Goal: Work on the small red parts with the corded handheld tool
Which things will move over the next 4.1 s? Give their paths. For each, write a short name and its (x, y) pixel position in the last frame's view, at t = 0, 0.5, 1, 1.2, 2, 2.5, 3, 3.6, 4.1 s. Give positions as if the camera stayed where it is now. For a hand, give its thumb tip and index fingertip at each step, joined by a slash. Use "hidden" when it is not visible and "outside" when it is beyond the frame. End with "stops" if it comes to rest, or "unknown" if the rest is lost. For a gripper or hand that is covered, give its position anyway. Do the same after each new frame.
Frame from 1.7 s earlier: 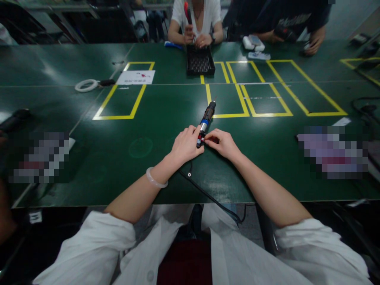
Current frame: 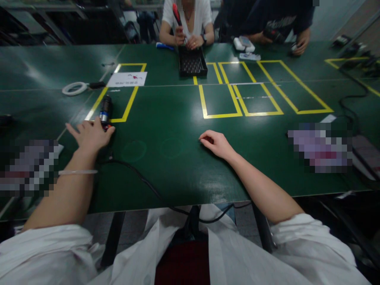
corded black electric screwdriver with blue band: (105, 112) (100, 111) (97, 115) stops
right hand: (202, 141)/(200, 142) (202, 141)/(200, 142) (201, 142)/(200, 143) (199, 145)/(197, 139) (197, 146)/(199, 143) (197, 143)/(198, 141) (196, 147)/(197, 139) (197, 145)/(198, 141) (197, 143)/(199, 143)

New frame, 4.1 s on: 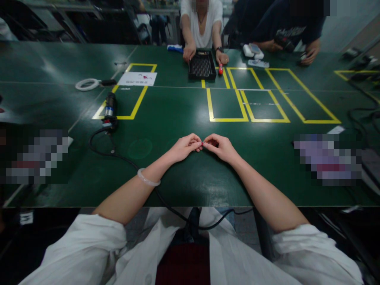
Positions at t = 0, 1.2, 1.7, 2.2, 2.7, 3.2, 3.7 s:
corded black electric screwdriver with blue band: (110, 112) (110, 112) (135, 114) (157, 115) (206, 125) stops
left hand: (202, 144)/(201, 144) (159, 121)/(155, 112) unknown

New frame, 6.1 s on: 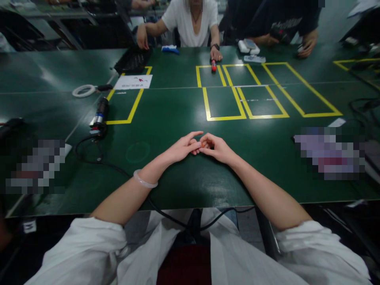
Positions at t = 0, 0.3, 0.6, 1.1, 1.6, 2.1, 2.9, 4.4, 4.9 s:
corded black electric screwdriver with blue band: (100, 116) (100, 116) (100, 116) (100, 116) (100, 116) (100, 116) (100, 116) (100, 116) (109, 118)
left hand: (202, 144)/(203, 134) (200, 145)/(199, 143) (201, 148)/(199, 146) (200, 150)/(197, 144) (199, 149)/(197, 145) (199, 149)/(196, 144) (199, 148)/(197, 143) (167, 125)/(166, 119) unknown

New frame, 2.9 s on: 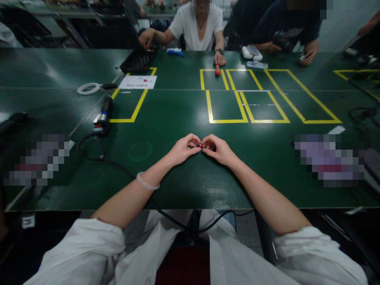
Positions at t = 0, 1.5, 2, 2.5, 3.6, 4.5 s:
corded black electric screwdriver with blue band: (104, 115) (104, 115) (114, 116) (121, 118) (200, 128) (200, 126)
left hand: (202, 150)/(200, 144) (171, 126)/(170, 119) unknown

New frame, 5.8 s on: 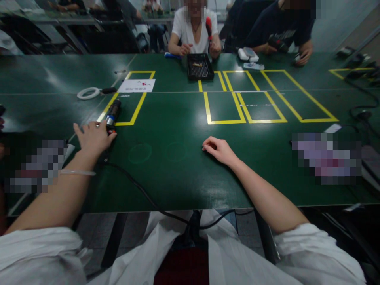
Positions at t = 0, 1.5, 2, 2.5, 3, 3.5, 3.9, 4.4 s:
left hand: (118, 134)/(105, 124) (203, 145)/(207, 135) (199, 143)/(200, 145) (202, 149)/(200, 146) stops

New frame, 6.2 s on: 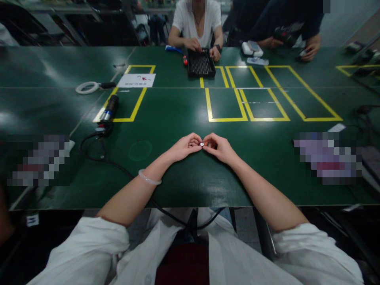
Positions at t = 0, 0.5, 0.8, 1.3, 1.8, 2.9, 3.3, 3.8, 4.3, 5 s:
corded black electric screwdriver with blue band: (109, 114) (109, 114) (109, 114) (109, 114) (109, 114) (109, 114) (109, 114) (123, 114) (133, 115) (202, 128)
left hand: (203, 149)/(201, 143) (203, 146)/(201, 143) (202, 147)/(202, 141) (201, 147)/(202, 141) (202, 148)/(202, 141) (198, 147)/(201, 139) (169, 130)/(171, 122) unknown

